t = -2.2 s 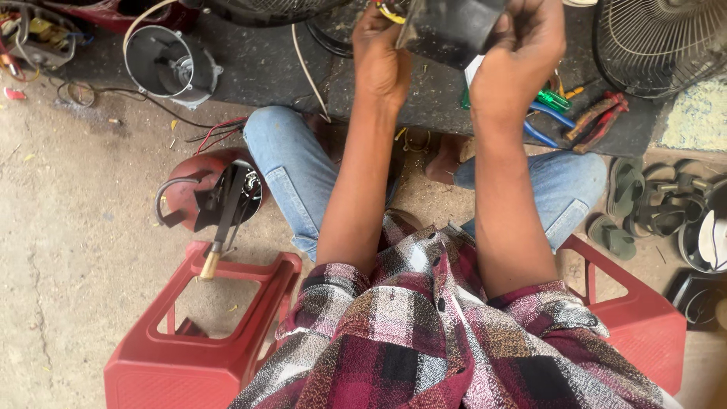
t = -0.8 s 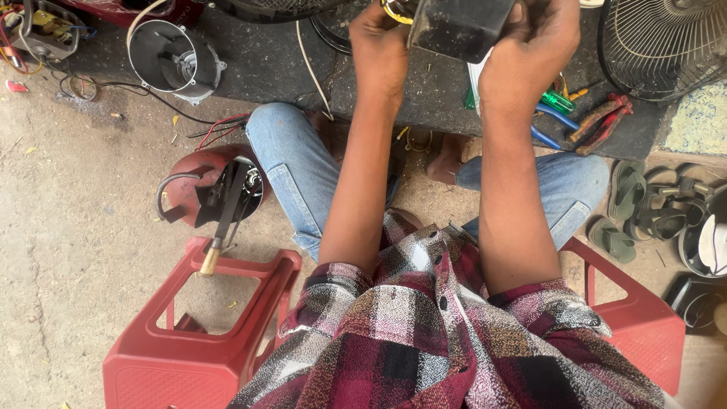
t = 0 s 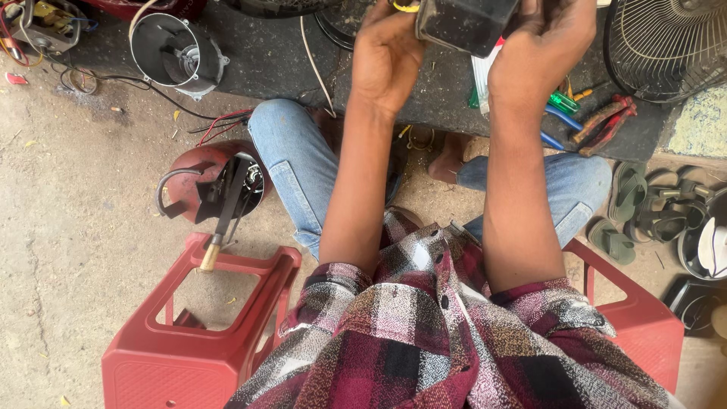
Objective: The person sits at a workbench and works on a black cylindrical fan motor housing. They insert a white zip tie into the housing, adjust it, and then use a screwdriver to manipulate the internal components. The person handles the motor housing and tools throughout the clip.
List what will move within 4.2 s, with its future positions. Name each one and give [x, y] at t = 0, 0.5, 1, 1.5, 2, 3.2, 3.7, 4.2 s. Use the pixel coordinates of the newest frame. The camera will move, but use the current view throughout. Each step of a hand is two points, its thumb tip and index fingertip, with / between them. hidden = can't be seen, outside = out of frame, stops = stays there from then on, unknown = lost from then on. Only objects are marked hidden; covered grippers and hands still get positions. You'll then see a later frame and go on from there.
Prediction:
black fan motor housing: [465, 20] [462, 22] [463, 23] [455, 24] [438, 23] hidden hidden hidden
left hand: [410, 15]/outside [400, 6]/outside [407, 8]/outside [393, 16]/outside outside unknown
right hand: outside outside [528, 1]/outside [516, 2]/outside [490, 21]/[493, 23] outside/[440, 14] [446, 10]/[444, 15] [453, 15]/[448, 17]

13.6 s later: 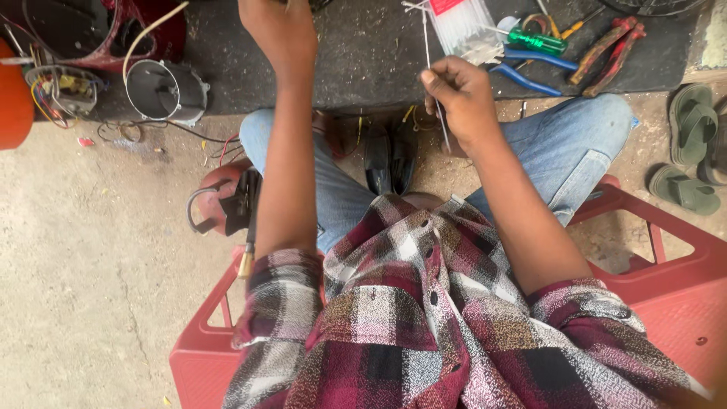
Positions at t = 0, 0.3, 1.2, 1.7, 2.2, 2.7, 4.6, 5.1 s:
white zip tie: [431, 70] [428, 82] [480, 148] [447, 97] [395, 19] [387, 39] hidden hidden
right hand: [425, 78]/[425, 85] [427, 104]/[430, 102] [469, 125]/[474, 109] [459, 111]/[460, 91] [408, 45]/[408, 29] [405, 57]/[409, 50] unknown

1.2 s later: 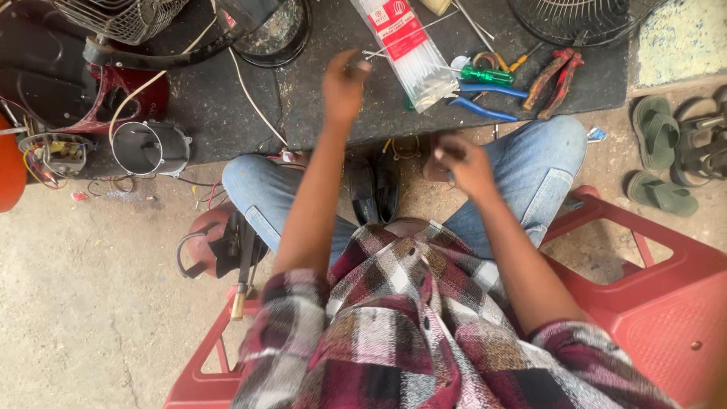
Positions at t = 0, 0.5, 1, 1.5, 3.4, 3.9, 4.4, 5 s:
black fan motor housing: [252, 9] [252, 9] [258, 17] [264, 24] [297, 46] stops
white zip tie: [450, 174] [409, 132] [350, 71] [347, 87] hidden hidden hidden [355, 71]
left hand: [364, 61]/[355, 46] [379, 98]/[380, 115] [340, 115]/[342, 118] [271, 14]/outside [320, 79]/[238, 10] [316, 70]/[233, 7] [313, 73]/[224, 26] [276, 64]/[276, 41]
right hand: [436, 154]/[440, 139] [422, 143]/[422, 125] [364, 92]/[363, 78] [364, 101]/[368, 95] unknown

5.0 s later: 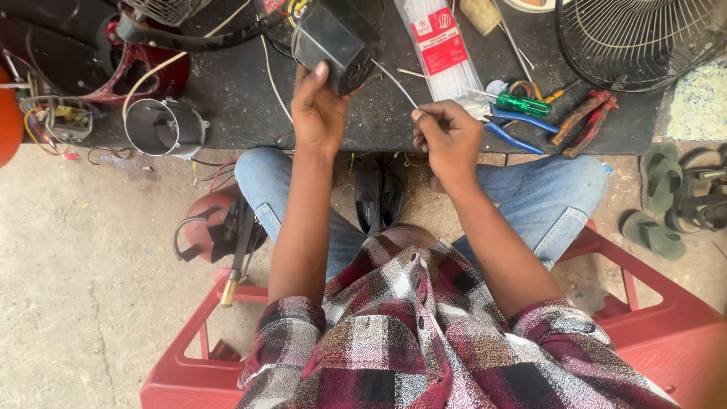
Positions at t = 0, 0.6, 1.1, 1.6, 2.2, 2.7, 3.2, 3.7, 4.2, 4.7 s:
black fan motor housing: [336, 45] [336, 46] [335, 46] [335, 45] [336, 46] [348, 38] [351, 39] [349, 30] [360, 23] [357, 27]
white zip tie: [399, 86] [392, 91] [395, 90] [393, 91] [393, 91] [390, 58] [387, 26] [356, 19] hidden hidden
left hand: [320, 69]/[321, 43] [319, 72]/[320, 43] [319, 73]/[320, 45] [319, 72]/[316, 44] [326, 75]/[314, 40] [353, 74]/[300, 13] [349, 65]/[279, 22] [320, 48]/[300, 24] outside/[310, 8] [309, 11]/[313, 11]
right hand: [417, 114]/[417, 116] [413, 116]/[412, 118] [416, 119]/[415, 121] [414, 117]/[413, 120] [415, 115]/[412, 118] [371, 80]/[371, 82] [378, 62]/[375, 59] [370, 42]/[370, 41] [370, 16]/outside [368, 23]/outside

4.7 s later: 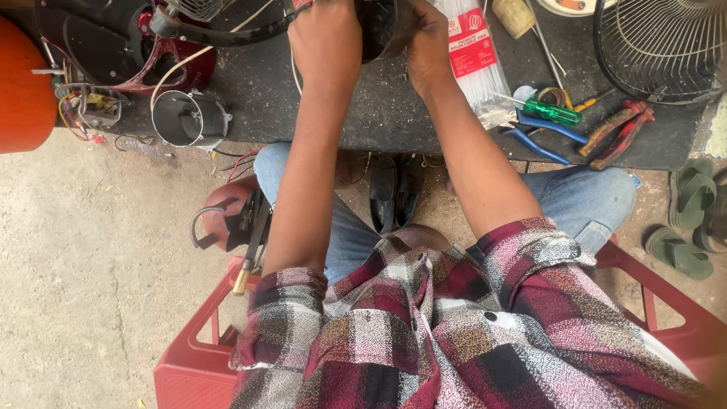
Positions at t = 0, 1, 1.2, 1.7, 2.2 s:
black fan motor housing: [385, 26] [382, 25] [381, 25] [376, 40] [378, 32]
left hand: [338, 9]/[341, 10] [330, 8]/[333, 2] [329, 6]/[334, 1] [335, 19]/outside [354, 3]/outside
right hand: [396, 22]/outside [393, 30]/[391, 8] [392, 31]/[391, 14] [400, 49]/[396, 38] [395, 52]/[390, 32]

